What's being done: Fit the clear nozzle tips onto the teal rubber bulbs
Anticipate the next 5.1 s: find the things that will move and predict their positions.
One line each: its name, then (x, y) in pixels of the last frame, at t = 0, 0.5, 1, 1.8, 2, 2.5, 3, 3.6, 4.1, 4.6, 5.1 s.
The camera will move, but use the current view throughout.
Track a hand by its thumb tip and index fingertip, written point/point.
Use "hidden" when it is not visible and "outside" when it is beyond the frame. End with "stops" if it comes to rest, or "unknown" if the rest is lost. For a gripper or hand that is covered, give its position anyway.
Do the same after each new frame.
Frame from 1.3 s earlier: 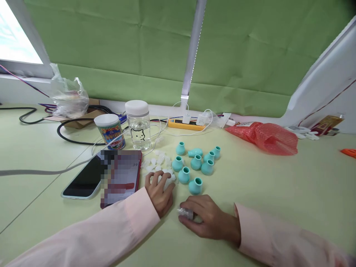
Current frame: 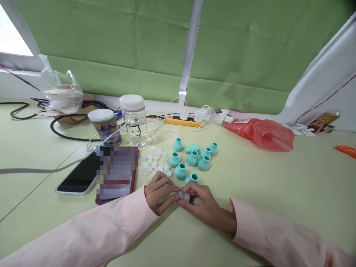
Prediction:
teal rubber bulb: (192, 179) (192, 179) (192, 179) (192, 179) (192, 179) (192, 179) (192, 179) (197, 187) (194, 195) (192, 198) (193, 204)
clear plastic nozzle tube: (184, 196) (184, 196) (184, 197) (183, 197) (184, 198) (184, 199) (171, 180) (176, 190) (177, 192) (176, 197) (177, 202)
left hand: (177, 196)/(180, 192) (175, 194)/(182, 189) (179, 200)/(183, 192) (179, 201)/(184, 191) (180, 200)/(185, 193) (179, 202)/(185, 196) (171, 187)/(174, 171) (172, 194)/(180, 185) (175, 195)/(178, 189) (177, 200)/(181, 192) (180, 207)/(186, 200)
right hand: (178, 202)/(183, 199) (178, 202)/(184, 198) (178, 202)/(185, 201) (177, 204)/(185, 199) (177, 203)/(184, 200) (177, 206)/(184, 200) (192, 192)/(202, 177) (194, 191)/(190, 182) (191, 194)/(188, 193) (188, 206)/(189, 204) (191, 229)/(188, 219)

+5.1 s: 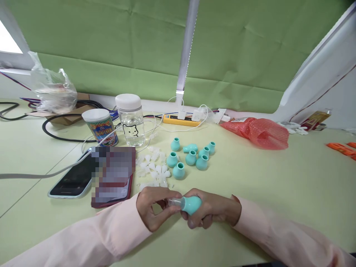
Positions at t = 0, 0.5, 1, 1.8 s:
teal rubber bulb: (192, 205) (196, 193) stops
clear plastic nozzle tube: (176, 202) (187, 186) (186, 188) (181, 190)
left hand: (179, 208)/(184, 201) (159, 191)/(168, 176) (163, 179)/(167, 177) (173, 195)/(174, 187)
right hand: (190, 229)/(186, 219) (186, 198)/(189, 197) (185, 201)/(188, 200) (190, 197)/(186, 194)

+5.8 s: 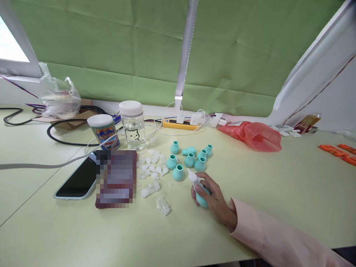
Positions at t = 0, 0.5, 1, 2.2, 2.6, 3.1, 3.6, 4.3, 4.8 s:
teal rubber bulb: (203, 197) (204, 197) (211, 173) (210, 167) stops
clear plastic nozzle tube: (197, 183) (198, 183) (214, 164) (215, 160) stops
clear plastic nozzle tube: (163, 205) (163, 205) (163, 205) (172, 189) (171, 192) (170, 192) (170, 192) (172, 194) (171, 197)
translucent white cone tip: (192, 176) (192, 176) (216, 159) (219, 156) stops
right hand: (196, 185)/(193, 181) (196, 185)/(193, 181) (212, 166)/(213, 163) (172, 191)/(171, 184) (171, 192)/(165, 188) (170, 192)/(165, 190) (170, 191)/(165, 190) (173, 185)/(172, 200) (171, 188)/(169, 200)

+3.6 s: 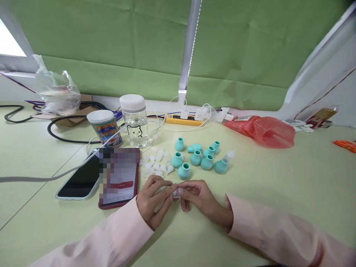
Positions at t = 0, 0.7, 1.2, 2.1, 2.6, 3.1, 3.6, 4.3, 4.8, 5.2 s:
teal rubber bulb: (184, 171) (184, 171) (184, 171) (184, 171) (186, 173) (193, 186) (193, 191) (189, 196) (190, 200) (197, 185)
clear plastic nozzle tube: (177, 194) (178, 195) (177, 199) (175, 195) (169, 182) (173, 186) (175, 189) (174, 198) (173, 202) (184, 181)
left hand: (170, 196)/(180, 188) (168, 194)/(177, 189) (179, 197)/(179, 194) (171, 200)/(174, 194) (166, 189)/(166, 174) (169, 190)/(172, 179) (172, 196)/(176, 189) (171, 203)/(178, 198) (166, 204)/(175, 191) (155, 174)/(162, 167)
right hand: (177, 193)/(171, 191) (180, 187)/(178, 202) (177, 189)/(176, 202) (184, 194)/(182, 185) (184, 180)/(184, 167) (189, 190)/(186, 180) (187, 192)/(184, 185) (182, 212)/(182, 196) (180, 216)/(180, 203) (185, 192)/(185, 190)

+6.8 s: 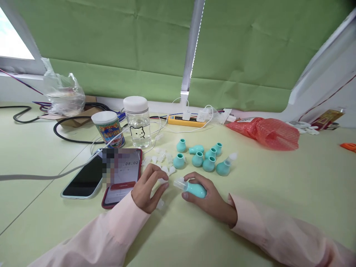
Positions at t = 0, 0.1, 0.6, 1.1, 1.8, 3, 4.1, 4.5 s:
teal rubber bulb: (196, 190) (196, 191) (197, 193) (198, 198) (198, 203) (202, 143) stops
teal rubber bulb: (179, 162) (179, 162) (179, 162) (179, 162) (179, 162) (179, 162) (180, 203) (180, 202)
clear plastic nozzle tube: (180, 184) (180, 186) (180, 189) (181, 196) (182, 201) (206, 135) stops
clear plastic nozzle tube: (160, 204) (160, 204) (160, 204) hidden hidden hidden (165, 185) (167, 186)
translucent white cone tip: (164, 181) (164, 186) (169, 188) (169, 197) (169, 200) (207, 130) stops
left hand: (165, 182)/(168, 179) (169, 189)/(168, 186) (172, 195)/(172, 183) (175, 206)/(174, 198) (175, 212)/(176, 197) (158, 191)/(165, 188) (157, 187)/(165, 177) (157, 186)/(166, 182)
right hand: (183, 195)/(183, 183) (182, 197)/(183, 187) (183, 199)/(181, 186) (185, 207)/(180, 194) (183, 215)/(179, 204) (213, 130)/(206, 113) (189, 209)/(185, 203) (190, 219)/(177, 201)

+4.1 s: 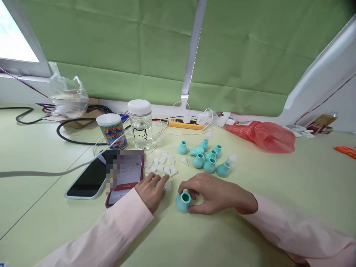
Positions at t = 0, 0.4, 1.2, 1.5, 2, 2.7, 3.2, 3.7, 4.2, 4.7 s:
clear plastic nozzle tube: (167, 186) (169, 187) (169, 181) (175, 190) (173, 188) (171, 186) (171, 188) (171, 188) (175, 186) (185, 186)
left hand: (160, 188)/(167, 178) (160, 187)/(168, 183) (163, 185)/(171, 178) (168, 189)/(171, 189) (168, 189)/(173, 187) (173, 193)/(172, 181) (174, 195)/(174, 183) (174, 193)/(173, 182) (174, 196)/(174, 176) (177, 207)/(180, 195)
right hand: (191, 209)/(188, 202) (192, 218)/(180, 201) (183, 183)/(180, 185) (179, 182)/(173, 179) (177, 177)/(175, 176) (180, 186)/(173, 180) (179, 189)/(171, 181) (179, 194)/(171, 183) (180, 191)/(175, 180) (188, 192)/(182, 185)

